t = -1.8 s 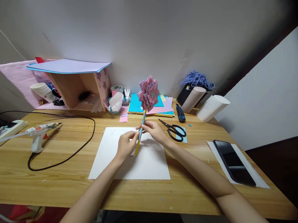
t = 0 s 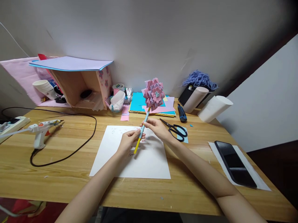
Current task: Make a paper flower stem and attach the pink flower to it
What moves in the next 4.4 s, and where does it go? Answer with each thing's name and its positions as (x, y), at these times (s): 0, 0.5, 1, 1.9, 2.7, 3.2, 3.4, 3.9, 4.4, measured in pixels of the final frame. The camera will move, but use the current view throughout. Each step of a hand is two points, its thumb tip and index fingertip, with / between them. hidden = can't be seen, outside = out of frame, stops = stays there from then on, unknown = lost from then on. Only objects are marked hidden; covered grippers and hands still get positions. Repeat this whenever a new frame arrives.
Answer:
right hand: (143, 123)/(141, 126) (142, 124)/(141, 123) (143, 123)/(142, 123) (142, 125)/(142, 125) (141, 125)/(142, 126) (141, 126)/(142, 127) (139, 128)/(141, 129) stops

